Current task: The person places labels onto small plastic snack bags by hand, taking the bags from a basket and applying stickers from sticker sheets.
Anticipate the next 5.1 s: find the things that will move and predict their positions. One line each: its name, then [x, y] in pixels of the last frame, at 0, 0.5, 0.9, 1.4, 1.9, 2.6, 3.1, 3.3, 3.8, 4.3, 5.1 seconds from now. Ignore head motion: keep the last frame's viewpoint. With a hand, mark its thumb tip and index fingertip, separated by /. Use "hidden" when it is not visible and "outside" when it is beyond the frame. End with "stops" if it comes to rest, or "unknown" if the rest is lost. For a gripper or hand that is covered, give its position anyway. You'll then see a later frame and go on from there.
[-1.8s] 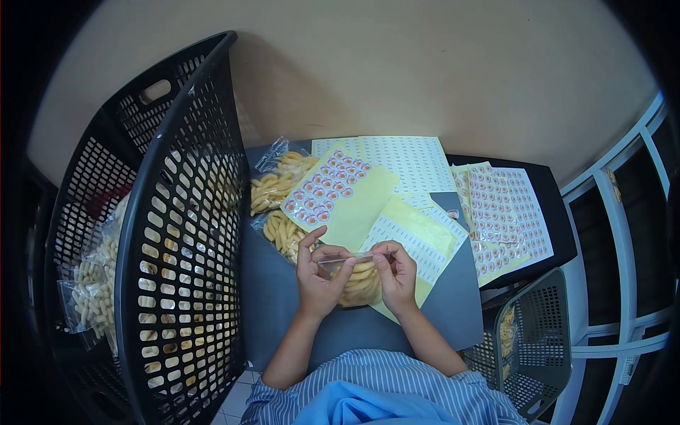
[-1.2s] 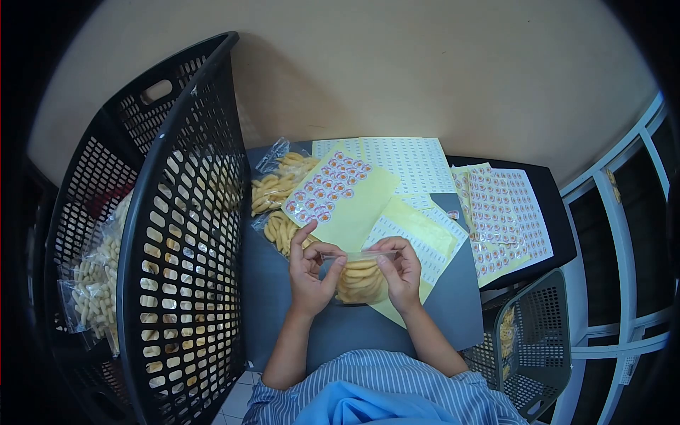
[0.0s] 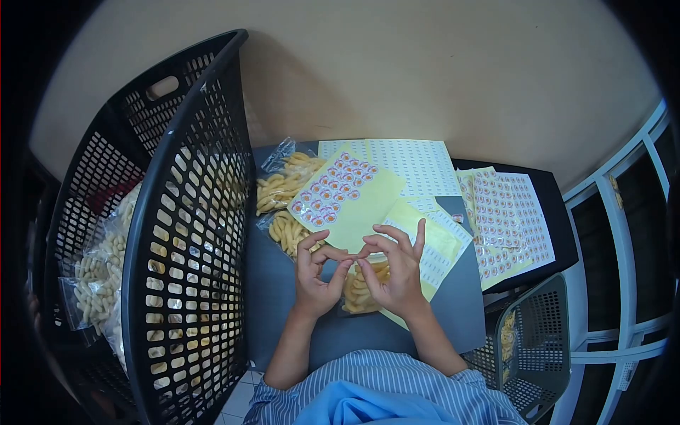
clear bag of yellow snack sticks: [361, 288] [364, 304] [355, 308] stops
yellow sheet of round pink and orange stickers: [346, 200] [346, 200] [346, 198] [315, 209] [345, 207] [356, 209] [354, 214] [353, 215] [358, 223] [357, 220] [358, 217]
round pink and orange sticker: [318, 221] [318, 221] [317, 221] [294, 239] [324, 252] [323, 250] [325, 251] [324, 251] [325, 257] [321, 266] [324, 272]
round pink and orange sticker: [372, 169] [372, 169] [371, 169] [334, 177] [388, 167] [402, 182] [404, 190] [405, 194] [421, 213] [415, 200] [417, 198]
left hand: [348, 262]/[325, 230] [340, 259]/[332, 233] [289, 238]/[278, 220] [284, 235]/[307, 219] [297, 241]/[310, 223] [311, 242]/[300, 228] [315, 242]/[303, 229] [319, 242]/[304, 228] [318, 243]/[307, 229] [312, 240]/[301, 228] [311, 239]/[298, 228]
right hand: [365, 261]/[367, 241] [366, 267]/[372, 249] [340, 256]/[347, 236] [338, 266]/[335, 266] [336, 257]/[335, 239] [335, 255]/[330, 243] [338, 254]/[335, 248] [339, 255]/[334, 249] [341, 266]/[335, 260] [339, 275]/[333, 269] [340, 279]/[336, 273]

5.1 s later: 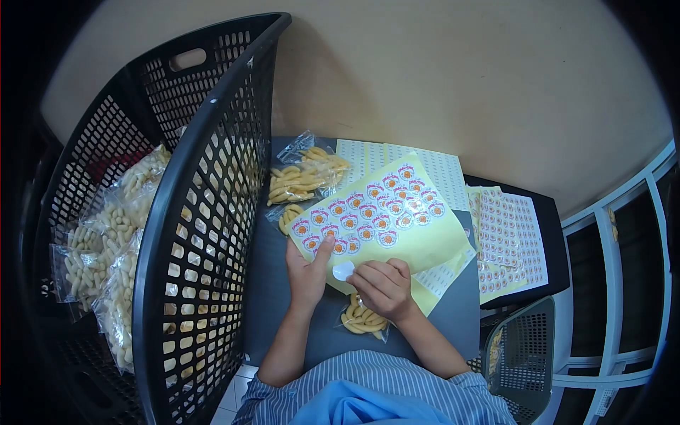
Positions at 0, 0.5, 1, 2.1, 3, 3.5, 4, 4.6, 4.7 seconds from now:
clear bag of yellow snack sticks: [364, 312] [364, 312] [364, 312] [398, 291] [405, 290] [400, 286] [402, 288] stops
yellow sheet of round pink and orange stickers: [375, 220] [358, 213] [355, 218] [363, 223] stops
round pink and orange sticker: [343, 271] [343, 286] [456, 177] [455, 220] [403, 282] stops
round pink and orange sticker: [437, 209] [412, 192] [417, 204] [397, 199] stops
left hand: [330, 237]/[317, 223] [314, 231]/[302, 220] [315, 234]/[299, 217] [393, 307]/[386, 274] [386, 274]/[388, 258] [386, 273]/[387, 257] [385, 272]/[387, 256] [396, 283]/[392, 255] [399, 285]/[393, 255]
right hand: [354, 280]/[352, 274] [355, 288]/[354, 285] [420, 222]/[456, 188] [424, 270]/[455, 230] [414, 281]/[418, 276] unknown

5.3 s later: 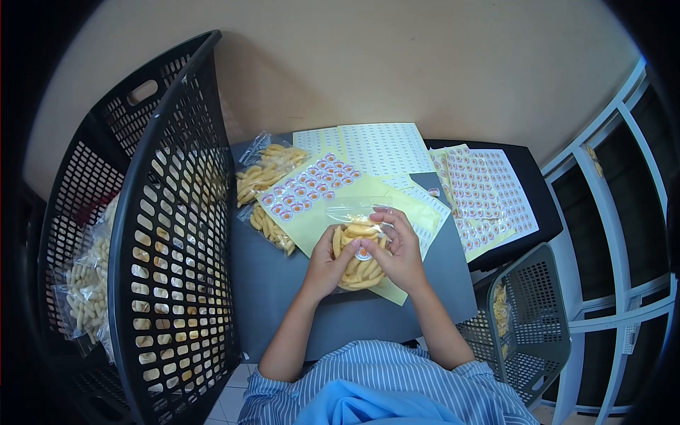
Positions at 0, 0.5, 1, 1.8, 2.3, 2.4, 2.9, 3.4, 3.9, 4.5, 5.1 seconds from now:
clear bag of yellow snack sticks: [358, 252] [354, 245] [301, 226] [336, 240] [344, 244] [344, 244] [345, 244] [346, 245] [347, 243] [350, 238] [339, 228]
round pink and orange sticker: [363, 251] [357, 245] [290, 227] [327, 233] [334, 235] [334, 235] [336, 236] [337, 236] [339, 236] [356, 241] hidden
small white rectangular label: hidden hidden hidden hidden hidden hidden hidden [378, 232] [379, 235] [390, 221] [321, 226]
left hand: [358, 242]/[354, 227] [349, 235]/[346, 224] [287, 219]/[288, 208] [318, 222]/[340, 221] [327, 224]/[348, 222] [326, 224]/[348, 223] [330, 225]/[349, 223] [330, 225]/[351, 223] [333, 226]/[351, 224] [350, 234]/[340, 219] [350, 236]/[330, 215]
right hand: [365, 243]/[374, 217] [362, 255]/[365, 210] [381, 231]/[387, 197] [379, 248]/[383, 233] [383, 243]/[382, 239] [383, 243]/[382, 239] [377, 246]/[382, 235] [380, 242]/[382, 235] [380, 239]/[381, 236] [395, 224]/[396, 222] [327, 227]/[330, 224]

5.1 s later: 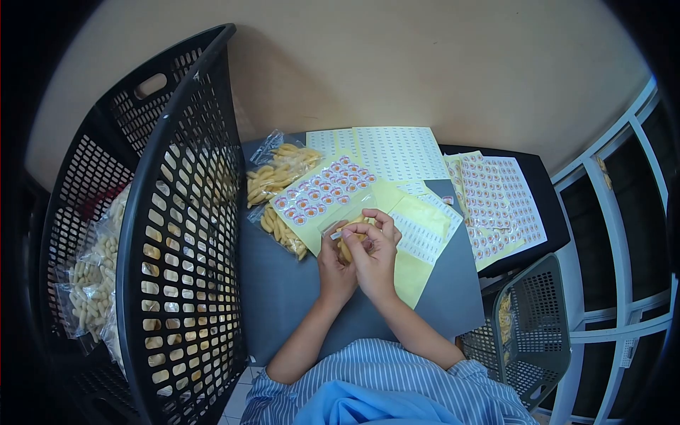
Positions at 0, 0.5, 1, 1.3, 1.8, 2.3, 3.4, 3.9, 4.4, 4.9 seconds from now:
clear bag of yellow snack sticks: [354, 236] [354, 233] [360, 231] [364, 236] [504, 247] [508, 324] hidden hidden hidden hidden
clear bag of yellow snack sticks: [282, 232] [282, 232] [282, 232] [282, 232] [282, 232] [287, 229] [349, 243] [350, 259] stops
round pink and orange sticker: hidden hidden [371, 244] [376, 248] [505, 251] hidden hidden hidden hidden hidden
left hand: [364, 245]/[345, 222] [363, 244]/[341, 220] [369, 246]/[344, 222] [370, 247]/[344, 220] [323, 233]/[296, 204] [287, 229]/[248, 219] [350, 256]/[317, 208] [342, 237]/[328, 219] [343, 240]/[330, 228] [342, 241]/[316, 221]
right hand: [343, 236]/[345, 232] [335, 237]/[341, 232] [340, 233]/[364, 214] [352, 231]/[387, 202] [520, 254]/[523, 250] [518, 332]/[518, 338] [369, 222]/[374, 195] [357, 235]/[361, 214] [355, 238]/[355, 232] [351, 241]/[352, 238]

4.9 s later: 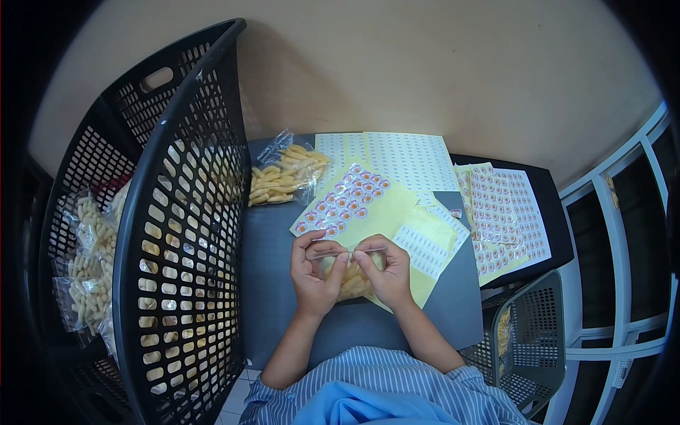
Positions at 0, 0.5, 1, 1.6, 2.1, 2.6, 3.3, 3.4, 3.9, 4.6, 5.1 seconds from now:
clear bag of yellow snack sticks: [353, 275] [353, 274] [351, 275] [351, 273] [353, 273] [350, 274] [347, 277] [348, 279] [348, 314] stops
yellow sheet of round pink and orange stickers: [355, 211] [355, 211] [355, 211] [355, 211] [355, 211] [355, 211] [355, 211] [355, 211] [355, 211] [351, 219] [380, 150]
round pink and orange sticker: [384, 183] [384, 183] [384, 183] [384, 183] [384, 183] [384, 183] [384, 183] [384, 183] [384, 183] [382, 191] [427, 177]
left hand: [347, 254]/[322, 233] [345, 256]/[316, 226] [347, 254]/[311, 219] [344, 252]/[310, 222] [347, 252]/[311, 221] [345, 255]/[307, 220] [340, 254]/[301, 216] [343, 255]/[306, 217] [337, 271]/[323, 228] [301, 234]/[282, 211] [281, 237]/[242, 220]
right hand: [356, 255]/[358, 251] [357, 256]/[358, 252] [353, 256]/[356, 251] [362, 251]/[361, 249] [372, 250]/[367, 249] [365, 256]/[370, 239] [355, 253]/[357, 254] [352, 255]/[353, 257] [374, 249]/[375, 241] [396, 194]/[405, 171] [420, 176]/[419, 169]

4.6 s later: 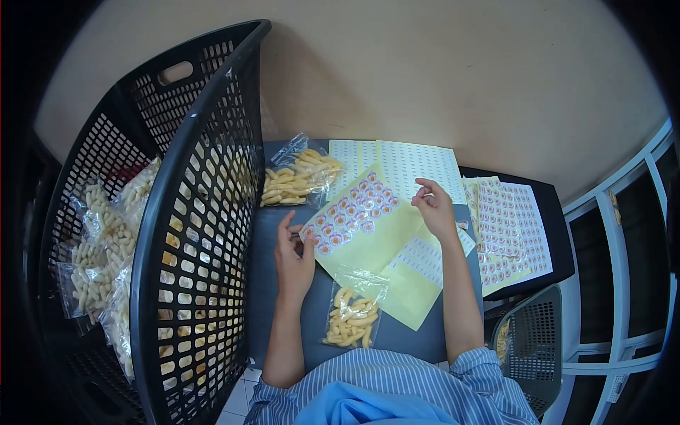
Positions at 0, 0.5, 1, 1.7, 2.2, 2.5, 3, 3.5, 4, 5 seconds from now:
yellow sheet of round pink and orange stickers: [363, 225] [397, 160] [365, 191] [344, 218] [347, 213] [349, 211] [340, 217] [341, 212] [338, 212] [343, 216]
round pink and orange sticker: [394, 200] [439, 189] [393, 245] [399, 240] [395, 248] [391, 249] [382, 254] [378, 257] [376, 261] [370, 270]
left hand: [313, 237]/[295, 214] [296, 238]/[257, 220] [358, 254]/[363, 239] [358, 259]/[361, 239] unknown
right hand: [407, 203]/[416, 181] [432, 187]/[431, 180] [385, 242]/[406, 217] [393, 249]/[397, 228] [392, 252]/[393, 240] [391, 253]/[393, 247] [384, 257]/[386, 251] [383, 261]/[385, 256] [384, 266]/[382, 262] [380, 272]/[379, 272]

